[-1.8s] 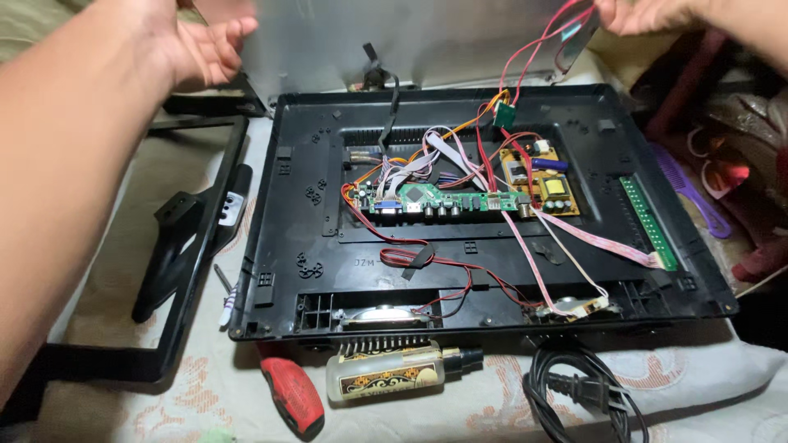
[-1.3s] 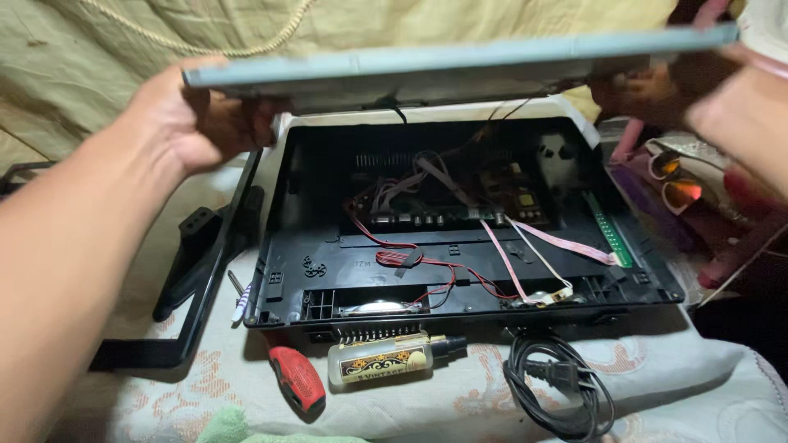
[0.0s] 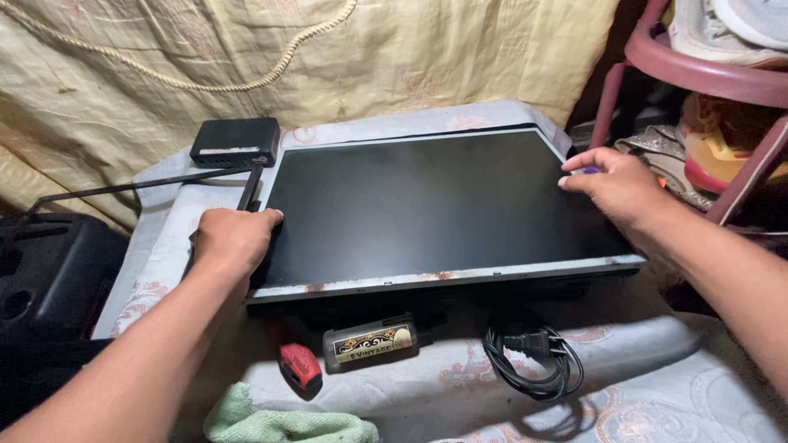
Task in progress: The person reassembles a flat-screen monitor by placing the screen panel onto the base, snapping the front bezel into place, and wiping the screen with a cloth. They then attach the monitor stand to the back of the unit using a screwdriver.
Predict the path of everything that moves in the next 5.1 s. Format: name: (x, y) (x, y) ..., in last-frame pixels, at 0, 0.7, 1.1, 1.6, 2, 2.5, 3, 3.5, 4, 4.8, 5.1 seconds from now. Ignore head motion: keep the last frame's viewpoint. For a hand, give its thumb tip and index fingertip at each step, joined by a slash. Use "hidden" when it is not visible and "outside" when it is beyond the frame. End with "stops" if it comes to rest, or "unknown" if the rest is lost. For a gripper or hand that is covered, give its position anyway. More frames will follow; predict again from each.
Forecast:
left hand: (278, 217)/(265, 233) (287, 213)/(271, 225) (266, 200)/(270, 207) (266, 202)/(270, 207) (276, 207)/(274, 208) (280, 205)/(282, 208) (281, 208)/(277, 221) (289, 226)/(279, 225) (285, 227)/(273, 218) (285, 237)/(280, 250) (283, 237)/(271, 254)
right hand: (564, 185)/(566, 173) (568, 155)/(566, 168) (578, 150)/(574, 161) (478, 248)/(469, 181) (455, 298)/(434, 224) (461, 290)/(443, 232) (470, 281)/(453, 234) (465, 277)/(454, 242) (460, 281)/(449, 248) (588, 199)/(583, 221) (580, 196)/(598, 220)

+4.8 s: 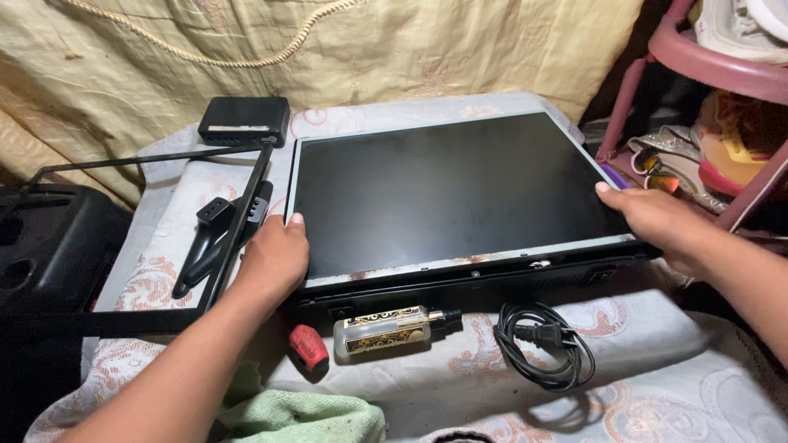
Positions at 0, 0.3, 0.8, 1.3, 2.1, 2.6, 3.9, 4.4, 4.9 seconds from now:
black plastic front bezel frame: (123, 228) (123, 228) (123, 228) (123, 228) (123, 228) (123, 228) (123, 228) (122, 227) (107, 193)
left hand: (297, 215)/(290, 228) (294, 214)/(281, 232) (291, 204)/(280, 224) (292, 207)/(283, 225) (303, 216)/(277, 209) (286, 217)/(301, 238) (97, 253)/(94, 277) (75, 308)/(75, 314) (26, 224)/(34, 239)
right hand: (603, 190)/(596, 213) (596, 188)/(611, 213) (591, 196)/(609, 231) (610, 201)/(595, 222) (596, 200)/(609, 201) (473, 214)/(486, 178) (473, 221)/(482, 187) stops

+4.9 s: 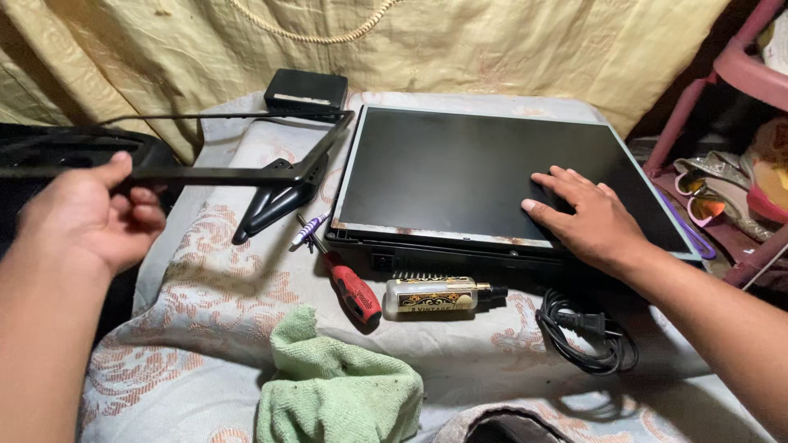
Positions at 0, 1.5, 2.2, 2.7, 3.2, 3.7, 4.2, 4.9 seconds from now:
black plastic front bezel frame: (179, 145) (484, 116) (501, 169) (502, 177) (495, 177) stops
left hand: (122, 158)/(126, 172) (275, 127)/(290, 133) (347, 197)/(335, 209) (347, 212)/(328, 217) (336, 214)/(328, 234) (329, 224)/(337, 235) (349, 207)/(338, 208) (338, 219)/(322, 230)
right hand: (530, 209)/(538, 180) (672, 151)/(648, 154) (663, 183)/(666, 188) (660, 193)/(646, 213) (656, 191)/(671, 220) (660, 199)/(668, 229) (657, 197)/(670, 216) (659, 199)/(677, 216)

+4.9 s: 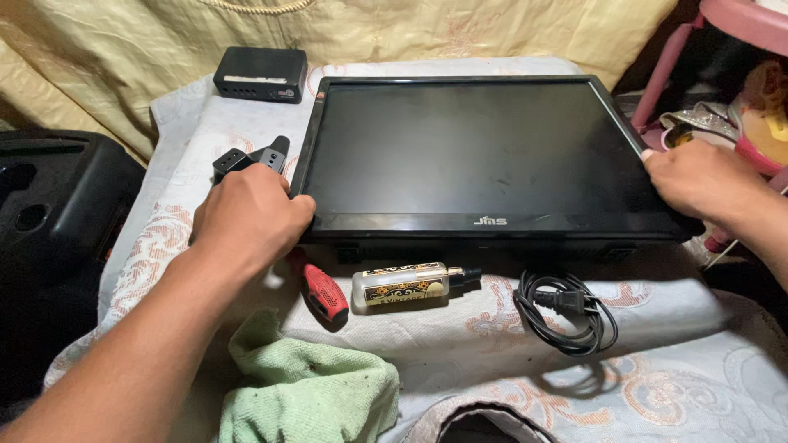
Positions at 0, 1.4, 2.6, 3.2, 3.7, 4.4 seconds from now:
left hand: (298, 210)/(284, 223) (292, 203)/(300, 228) (327, 225)/(322, 241) (329, 223)/(316, 247) (368, 217)/(312, 196) (350, 193)/(296, 197)
right hand: (648, 155)/(667, 172) (653, 166)/(643, 187) (652, 212)/(654, 237) (639, 212)/(644, 238) (541, 202)/(568, 215) (433, 180)/(442, 165)

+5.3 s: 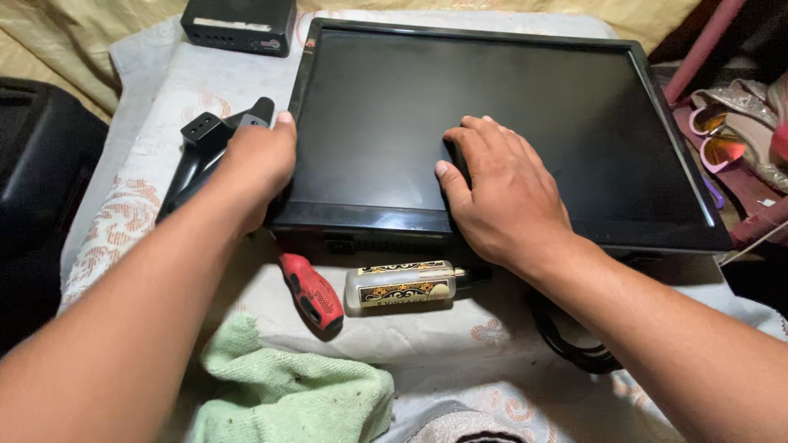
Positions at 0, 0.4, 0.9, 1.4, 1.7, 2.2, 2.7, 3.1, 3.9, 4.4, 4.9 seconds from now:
black plastic front bezel frame: (486, 126) (489, 127) (488, 126) (477, 142) (475, 145) (472, 144) (473, 141) (474, 146) stops
left hand: (287, 115)/(282, 147) (294, 104)/(310, 132) (299, 107)/(311, 141) (293, 96)/(308, 132) (298, 99)/(313, 132) (298, 95)/(304, 125) (302, 92)/(316, 120) (304, 67)/(319, 96) (307, 63)/(317, 90) (314, 30)/(329, 63) (314, 31)/(319, 57)
right hand: (440, 167)/(452, 138) (440, 168)/(453, 138) (444, 164)/(456, 133) (658, 96)/(659, 107) (653, 123)/(636, 134) (641, 121)/(627, 135) (644, 101)/(624, 119) (629, 85)/(613, 106) (632, 77)/(616, 90) (620, 46)/(600, 70) (626, 52)/(615, 66)

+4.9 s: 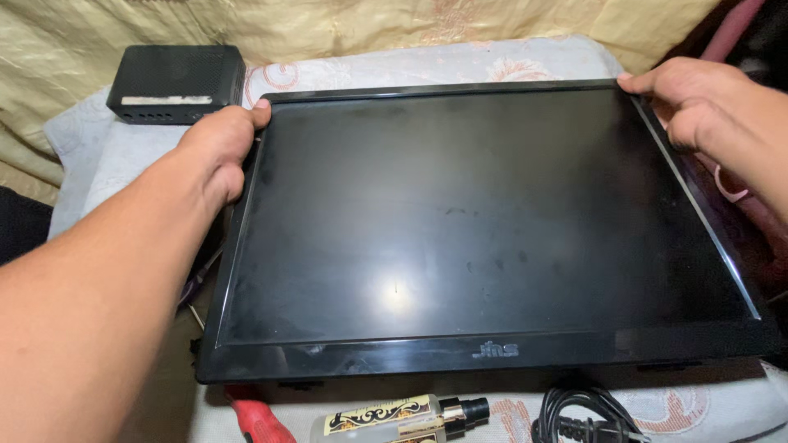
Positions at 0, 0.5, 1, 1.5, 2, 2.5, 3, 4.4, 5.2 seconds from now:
black plastic front bezel frame: (468, 206) (470, 207) (477, 204) (472, 201) (481, 200) (473, 203) (485, 213) stops
left hand: (271, 103)/(282, 125) (275, 96)/(297, 125) (305, 85)/(313, 117) (294, 84)/(278, 105) (287, 110)/(301, 143) (276, 123)/(284, 154) (288, 165)/(273, 162) outside outside
right hand: (636, 90)/(624, 104) (587, 58)/(598, 60) (475, 83)/(510, 74) (463, 75)/(499, 64) (414, 81)/(453, 70) (406, 84)/(446, 89) (396, 130)/(413, 84) (462, 272)/(468, 220) outside/(391, 416)

